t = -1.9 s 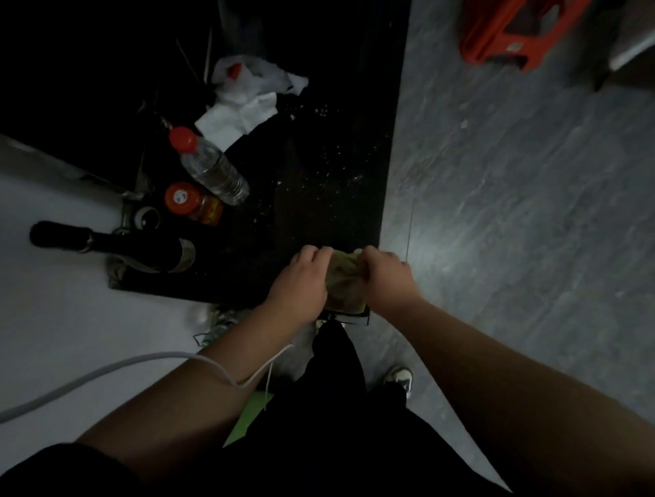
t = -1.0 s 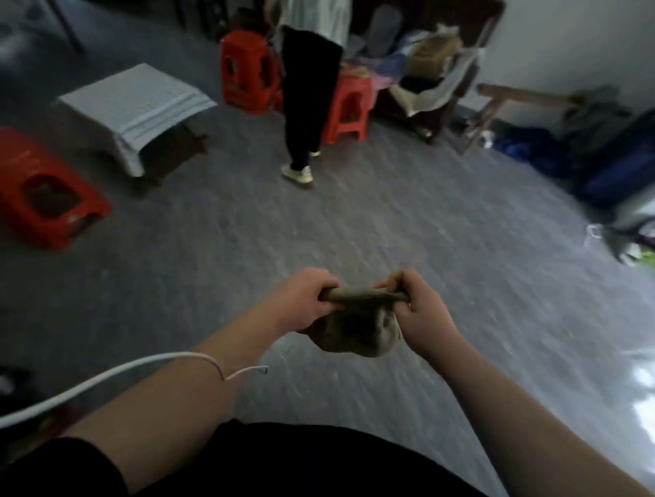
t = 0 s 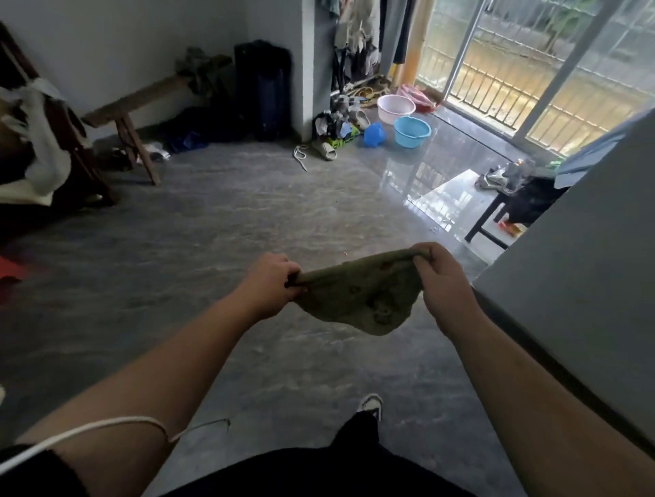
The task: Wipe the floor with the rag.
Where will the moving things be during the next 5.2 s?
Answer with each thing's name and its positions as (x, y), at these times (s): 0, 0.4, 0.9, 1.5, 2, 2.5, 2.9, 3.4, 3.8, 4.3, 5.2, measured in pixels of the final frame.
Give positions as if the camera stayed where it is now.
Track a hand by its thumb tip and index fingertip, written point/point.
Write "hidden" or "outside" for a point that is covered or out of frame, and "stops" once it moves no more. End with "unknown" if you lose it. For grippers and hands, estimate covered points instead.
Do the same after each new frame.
olive-green patterned rag: (361, 291) (418, 230) (430, 189) (422, 155) (422, 180) (411, 214) (396, 236) (390, 243) (388, 247) (388, 253) (360, 226)
left hand: (304, 291)/(296, 286) (363, 209)/(372, 209) (390, 175)/(397, 174) (390, 150)/(395, 146) (400, 181)/(400, 179) (394, 222)/(395, 220) (377, 238)/(378, 237) (374, 242)/(372, 237) (389, 248)/(380, 242) (388, 255)/(381, 249) (357, 224)/(351, 217)
right hand: (417, 256)/(406, 254) (480, 218)/(472, 217) (468, 194)/(460, 187) (455, 161)/(448, 159) (448, 182)/(442, 180) (433, 213)/(429, 209) (408, 224)/(403, 224) (396, 234)/(392, 232) (391, 245)/(388, 237) (389, 253)/(385, 245) (358, 222)/(355, 215)

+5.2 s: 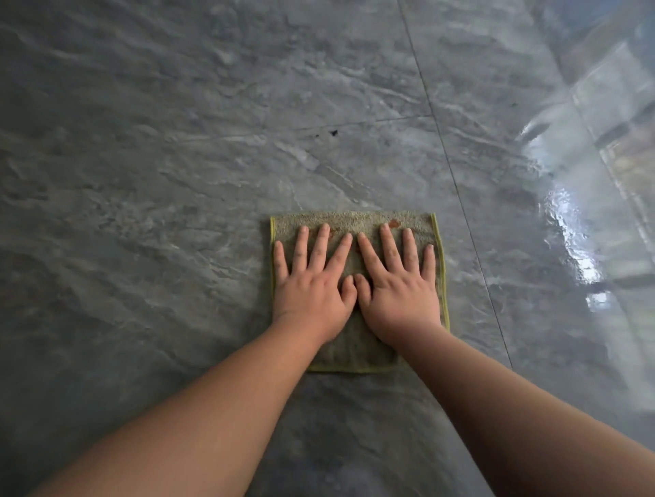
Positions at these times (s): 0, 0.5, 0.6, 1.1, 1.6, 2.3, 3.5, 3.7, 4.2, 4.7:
olive-green patterned rag: (356, 292) (348, 185) (346, 174) (351, 189) (418, 326) outside (461, 169) (461, 159) (465, 156) (467, 132)
left hand: (349, 276)/(345, 233) (338, 169)/(333, 134) (338, 159)/(332, 124) (344, 175)/(334, 140) (412, 316)/(398, 270) outside/(479, 493) (459, 150)/(463, 117) (459, 141)/(463, 108) (461, 139)/(465, 106) (461, 123)/(459, 93)
right hand: (358, 274)/(364, 232) (347, 165)/(350, 131) (346, 153)/(348, 119) (352, 171)/(352, 137) (419, 316)/(421, 271) outside/(512, 489) (470, 149)/(481, 119) (469, 139)/(481, 109) (473, 135)/(485, 104) (473, 116)/(480, 87)

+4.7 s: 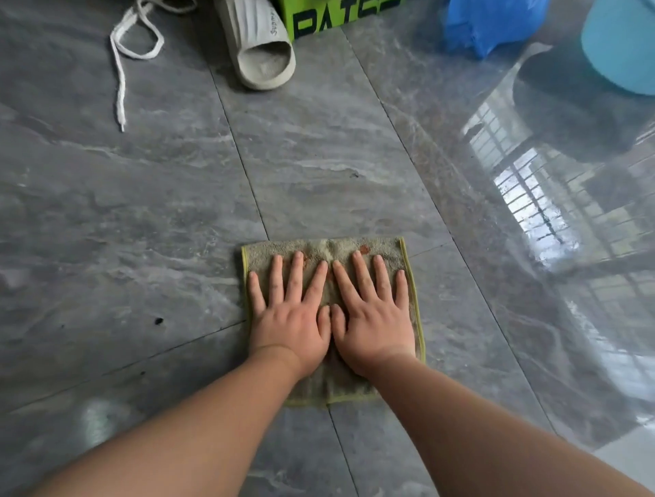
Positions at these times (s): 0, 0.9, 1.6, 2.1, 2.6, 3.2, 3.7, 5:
olive-green patterned rag: (332, 321) (358, 343) outside outside outside outside outside (468, 461)
left hand: (325, 305)/(319, 262) (352, 333)/(344, 290) outside outside outside outside outside (461, 438)/(470, 389)
right hand: (333, 303)/(339, 258) (360, 328)/(364, 282) outside outside outside outside outside (475, 443)/(496, 394)

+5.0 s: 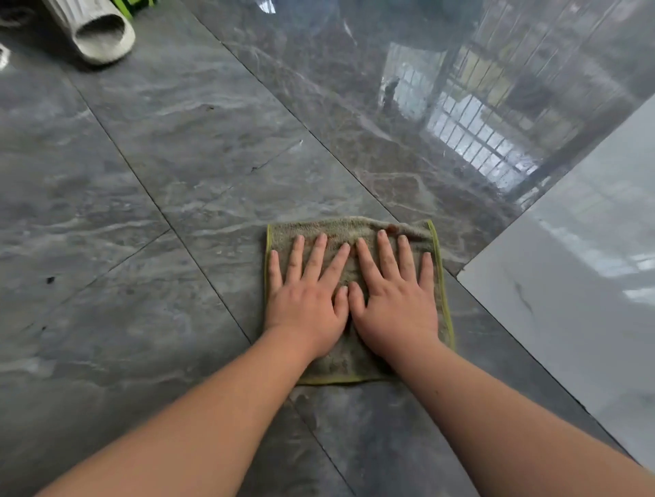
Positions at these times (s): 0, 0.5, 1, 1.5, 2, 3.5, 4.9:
olive-green patterned rag: (355, 301) (339, 165) (337, 174) (295, 335) (270, 289) (328, 338) (377, 450)
left hand: (343, 283)/(341, 241) (329, 150)/(330, 118) (326, 160)/(326, 130) (279, 326)/(271, 282) (256, 281)/(243, 237) (318, 333)/(307, 285) (282, 355)/(289, 347)
right hand: (355, 282)/(364, 236) (338, 148)/(345, 116) (333, 157)/(342, 124) (286, 323)/(292, 272) (264, 277)/(263, 229) (327, 331)/(329, 280) (452, 373)/(438, 360)

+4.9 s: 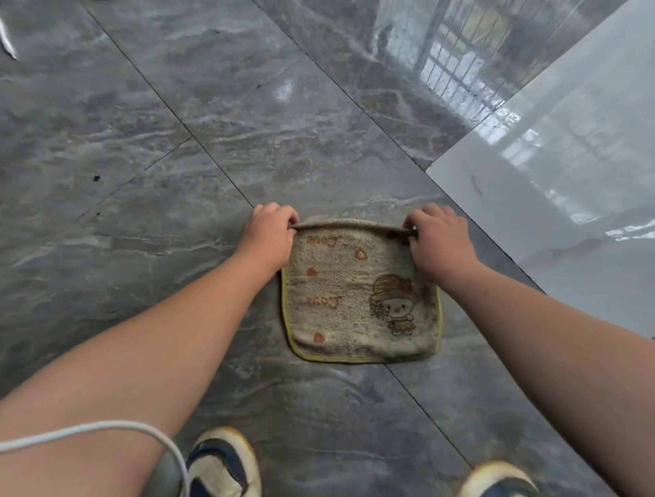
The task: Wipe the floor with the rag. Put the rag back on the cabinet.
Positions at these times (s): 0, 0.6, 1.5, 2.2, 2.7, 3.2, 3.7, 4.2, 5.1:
olive-green patterned rag: (360, 290) (359, 311) (360, 326) (373, 243) hidden hidden hidden hidden hidden
left hand: (289, 227)/(294, 222) (280, 330)/(288, 329) (300, 302)/(301, 281) (190, 195)/(195, 189) unknown
right hand: (416, 234)/(407, 228) (430, 334)/(429, 332) (423, 314)/(423, 294) (562, 221)/(547, 204) unknown

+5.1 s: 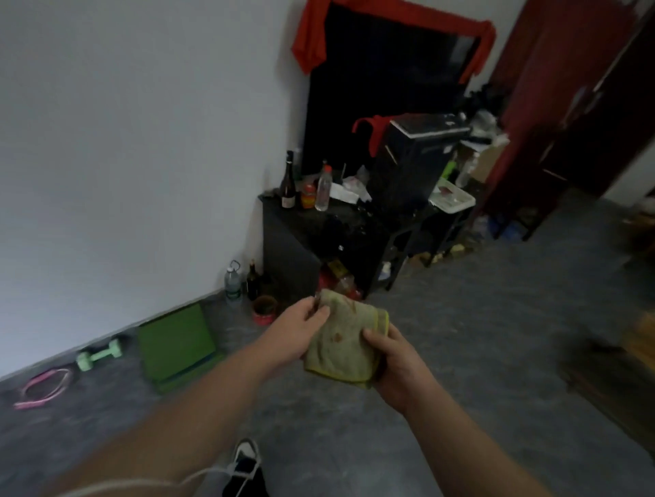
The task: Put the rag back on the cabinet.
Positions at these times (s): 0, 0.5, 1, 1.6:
olive-green patterned rag: (346, 338) (327, 244) (339, 232) (331, 239)
left hand: (331, 305)/(336, 307) (294, 234)/(297, 230) (316, 229)/(314, 220) (319, 249)/(309, 238)
right hand: (359, 336)/(355, 320) (336, 235)/(338, 231) (344, 226)/(344, 225) (338, 235)/(336, 225)

